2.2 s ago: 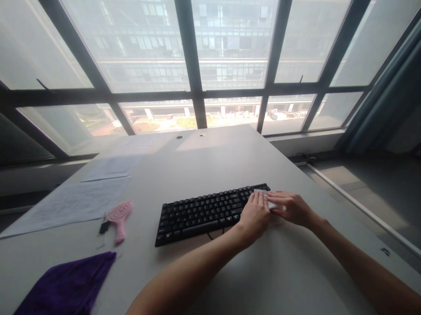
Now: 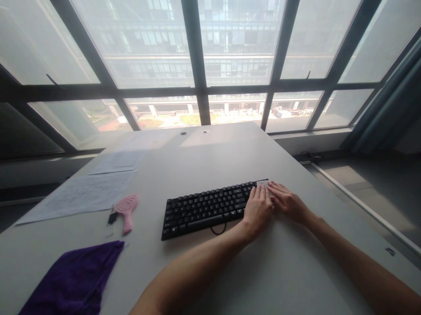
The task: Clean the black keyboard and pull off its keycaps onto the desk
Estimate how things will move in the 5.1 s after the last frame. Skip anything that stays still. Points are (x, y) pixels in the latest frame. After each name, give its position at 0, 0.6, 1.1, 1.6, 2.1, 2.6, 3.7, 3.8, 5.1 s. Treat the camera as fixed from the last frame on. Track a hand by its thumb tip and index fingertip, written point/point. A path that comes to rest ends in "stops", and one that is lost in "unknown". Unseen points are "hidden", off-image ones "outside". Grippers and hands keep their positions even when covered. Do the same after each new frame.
white cleaning wipe: (266, 188) (267, 189) (269, 194) (269, 192) (268, 192) (268, 191) (269, 192) (269, 192) (271, 195)

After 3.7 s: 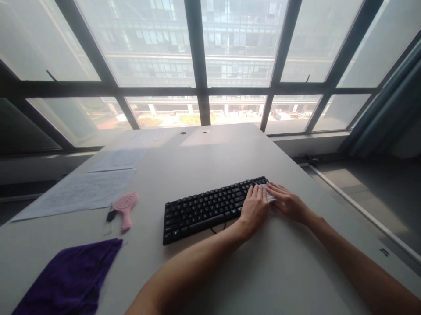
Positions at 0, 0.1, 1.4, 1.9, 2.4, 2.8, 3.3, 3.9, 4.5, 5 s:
white cleaning wipe: (267, 192) (267, 192) (269, 195) (271, 191) (260, 194) (254, 194) (250, 193) (251, 192) (246, 190) (237, 192)
left hand: (266, 200)/(265, 188) (266, 200)/(266, 189) (278, 206)/(267, 189) (270, 202)/(272, 195) (259, 201)/(258, 190) (255, 198)/(248, 183) (261, 206)/(249, 183) (258, 205)/(250, 187) (251, 202)/(251, 199) (246, 207)/(238, 197)
right hand: (274, 200)/(265, 188) (274, 200)/(264, 189) (276, 198)/(268, 193) (277, 191)/(274, 189) (260, 180)/(257, 182) (254, 185)/(247, 179) (254, 198)/(246, 184) (255, 200)/(246, 188) (253, 199)/(245, 189) (245, 201)/(239, 190)

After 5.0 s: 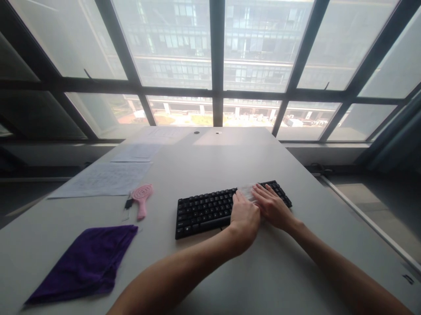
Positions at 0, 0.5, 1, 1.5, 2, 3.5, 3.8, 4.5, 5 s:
white cleaning wipe: (247, 194) (249, 192) (249, 192) (249, 193) (248, 194) (238, 196) (238, 197) (230, 199) (229, 198)
left hand: (255, 210)/(248, 199) (254, 211)/(249, 190) (254, 212)/(249, 194) (254, 213)/(251, 198) (251, 217)/(251, 202) (238, 215)/(236, 197) (235, 215)/(237, 200) (229, 214)/(229, 202) (229, 212)/(228, 198)
right hand: (255, 204)/(249, 192) (254, 207)/(247, 192) (257, 213)/(247, 198) (257, 212)/(247, 203) (255, 211)/(246, 203) (240, 216)/(232, 198) (242, 215)/(232, 202) (238, 210)/(230, 205) (236, 210)/(228, 200)

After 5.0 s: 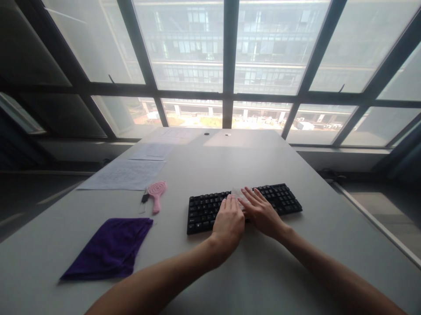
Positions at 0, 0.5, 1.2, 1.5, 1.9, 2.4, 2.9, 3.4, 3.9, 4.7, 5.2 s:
white cleaning wipe: (239, 198) (240, 201) (242, 198) (242, 197) (241, 197) (226, 198) (227, 202) (229, 199) (219, 199) (218, 200) (220, 203)
left hand: (238, 212)/(238, 198) (240, 217)/(241, 198) (241, 216)/(241, 202) (241, 217)/(242, 205) (240, 214)/(242, 213) (224, 214)/(227, 203) (230, 222)/(228, 199) (225, 217)/(229, 207) (218, 215)/(220, 215) (213, 217)/(217, 203) (214, 221)/(218, 212)
right hand: (246, 211)/(238, 200) (242, 218)/(240, 197) (244, 217)/(238, 201) (244, 216)/(237, 203) (244, 215)/(237, 209) (231, 212)/(224, 200) (231, 217)/(226, 199) (234, 214)/(224, 206) (225, 211)/(217, 209) (223, 214)/(214, 202) (221, 223)/(213, 210)

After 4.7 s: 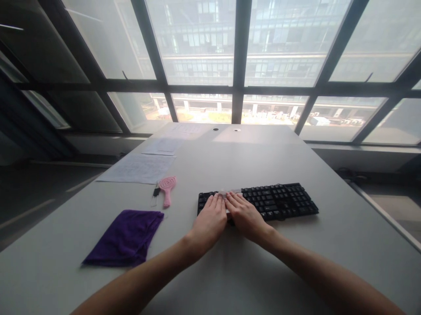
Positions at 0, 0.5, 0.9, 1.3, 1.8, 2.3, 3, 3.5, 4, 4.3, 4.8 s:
white cleaning wipe: (228, 197) (230, 200) (229, 197) (230, 197) (227, 199) (211, 196) (215, 204) (215, 208) (213, 213) (211, 212) (207, 209)
left hand: (223, 214)/(226, 200) (223, 218)/(228, 209) (223, 223)/(229, 197) (220, 221)/(228, 197) (218, 225)/(226, 208) (208, 221)/(214, 207) (212, 229)/(216, 207) (208, 240)/(217, 208) (201, 228)/(216, 210) (201, 223)/(214, 208) (208, 223)/(210, 201)
right hand: (233, 211)/(223, 199) (230, 221)/(222, 207) (229, 216)/(222, 198) (226, 217)/(222, 199) (227, 217)/(219, 203) (212, 213)/(208, 196) (215, 224)/(207, 209) (212, 230)/(206, 213) (220, 224)/(212, 208) (218, 221)/(211, 208) (214, 216)/(204, 201)

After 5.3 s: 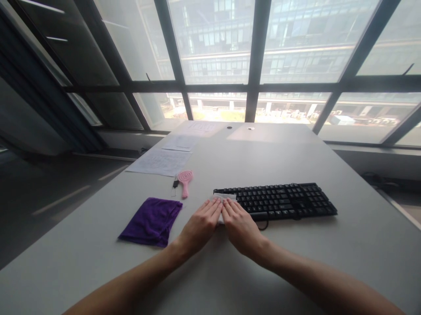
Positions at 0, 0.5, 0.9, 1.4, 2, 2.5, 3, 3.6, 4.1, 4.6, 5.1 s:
white cleaning wipe: (222, 204) (226, 200) (235, 198) (245, 207) (259, 208) (261, 213) (270, 197) (269, 201) (268, 200) (271, 202) (273, 202)
left hand: (214, 217)/(225, 205) (219, 211)/(230, 198) (225, 207)/(237, 194) (234, 215)/(246, 204) (251, 217)/(261, 209) (248, 213)/(264, 206) (260, 198)/(256, 202) (255, 195)/(254, 182) (253, 196)/(253, 181) (258, 198)/(261, 189) (262, 204)/(264, 204)
right hand: (228, 220)/(220, 205) (236, 207)/(226, 195) (245, 208)/(232, 195) (258, 220)/(243, 205) (260, 222)/(256, 204) (259, 195)/(261, 199) (285, 181)/(286, 184) (290, 192)/(290, 190) (289, 202)/(288, 195) (283, 194)/(284, 191) (285, 190)/(283, 187)

